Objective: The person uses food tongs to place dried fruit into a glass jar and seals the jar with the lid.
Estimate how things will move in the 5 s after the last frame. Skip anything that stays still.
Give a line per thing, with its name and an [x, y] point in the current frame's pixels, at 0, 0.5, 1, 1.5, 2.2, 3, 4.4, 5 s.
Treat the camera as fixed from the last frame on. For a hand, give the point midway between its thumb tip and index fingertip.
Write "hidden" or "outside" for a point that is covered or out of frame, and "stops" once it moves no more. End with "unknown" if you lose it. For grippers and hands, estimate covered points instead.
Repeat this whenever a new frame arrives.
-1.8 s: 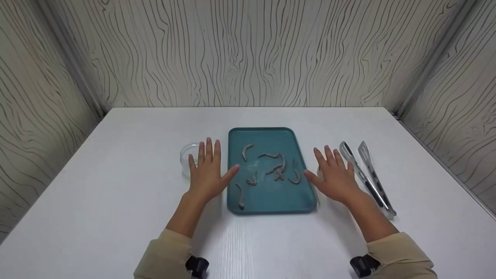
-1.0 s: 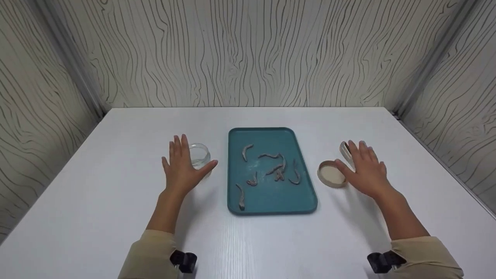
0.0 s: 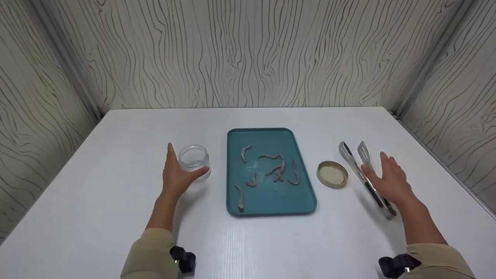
metal food tongs: [367, 178] [367, 178] [367, 178] [367, 176] [367, 174] [362, 152] [300, 170] [286, 187]
right hand: [379, 166] [378, 177] [372, 191] [378, 199] [381, 196] [376, 173] [324, 189] [310, 203]

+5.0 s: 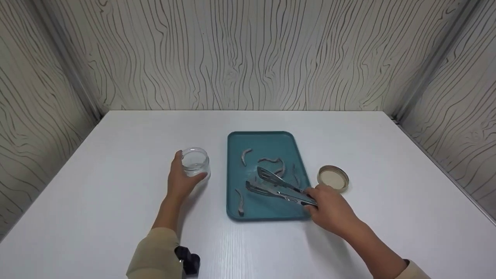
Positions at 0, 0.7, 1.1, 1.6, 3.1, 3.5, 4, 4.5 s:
metal food tongs: [287, 191] [284, 194] [285, 194] [283, 194] [269, 156] [253, 153] [238, 156] [229, 160]
short hooked dried fruit strip: hidden hidden hidden [247, 187] [227, 145] [211, 144] [199, 148] [193, 154]
right hand: [310, 208] [306, 211] [309, 210] [311, 209] [295, 171] [277, 167] [261, 169] [252, 173]

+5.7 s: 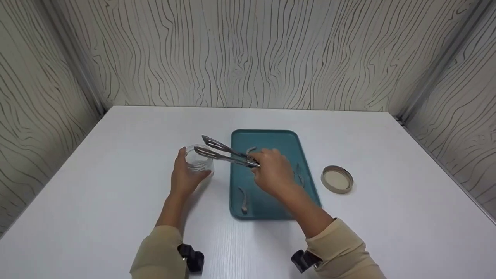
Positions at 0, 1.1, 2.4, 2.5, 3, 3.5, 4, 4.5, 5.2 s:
metal food tongs: [234, 157] [272, 150] [315, 187] [314, 187] [313, 189] [313, 190] [313, 191] [315, 186] [312, 163]
small curled dried fruit strip: [282, 181] [282, 181] [282, 181] [282, 181] [282, 181] [282, 181] [283, 181] [283, 175] [277, 149]
right hand: [256, 170] [291, 164] [340, 205] [339, 206] [337, 207] [337, 209] [337, 211] [340, 204] [336, 182]

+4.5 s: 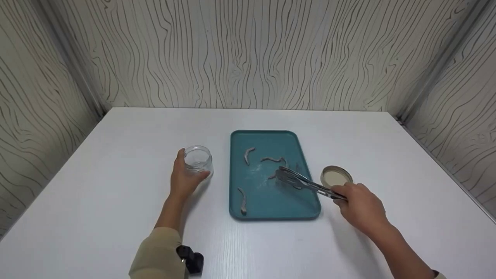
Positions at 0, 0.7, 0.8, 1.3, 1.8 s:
metal food tongs: [315, 187] [311, 164] [309, 161] [292, 151] [266, 145]
small curled dried fruit strip: [283, 175] [276, 150] [274, 146] [255, 135] [230, 129]
right hand: [340, 204] [336, 183] [334, 180] [315, 168] [287, 161]

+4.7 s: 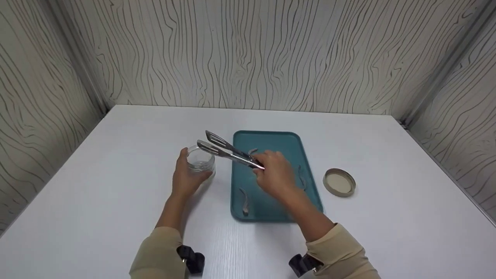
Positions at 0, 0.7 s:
metal food tongs: [236, 155] [268, 149]
right hand: [258, 171] [288, 166]

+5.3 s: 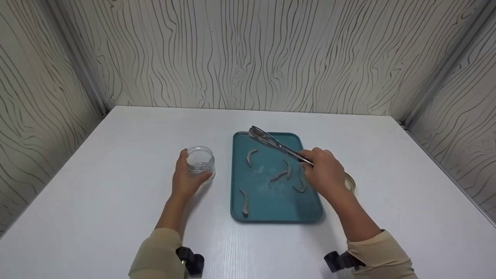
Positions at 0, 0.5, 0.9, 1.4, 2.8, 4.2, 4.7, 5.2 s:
metal food tongs: [286, 150] [263, 147] [250, 146] [232, 146] [224, 154] [273, 151] [272, 159] [268, 165]
long wavy dried fruit strip: [249, 134] [241, 146] [229, 145] [212, 146] [197, 162] stops
right hand: [306, 167] [284, 164] [272, 162] [253, 163] [247, 171] [292, 171] [291, 180] [290, 188]

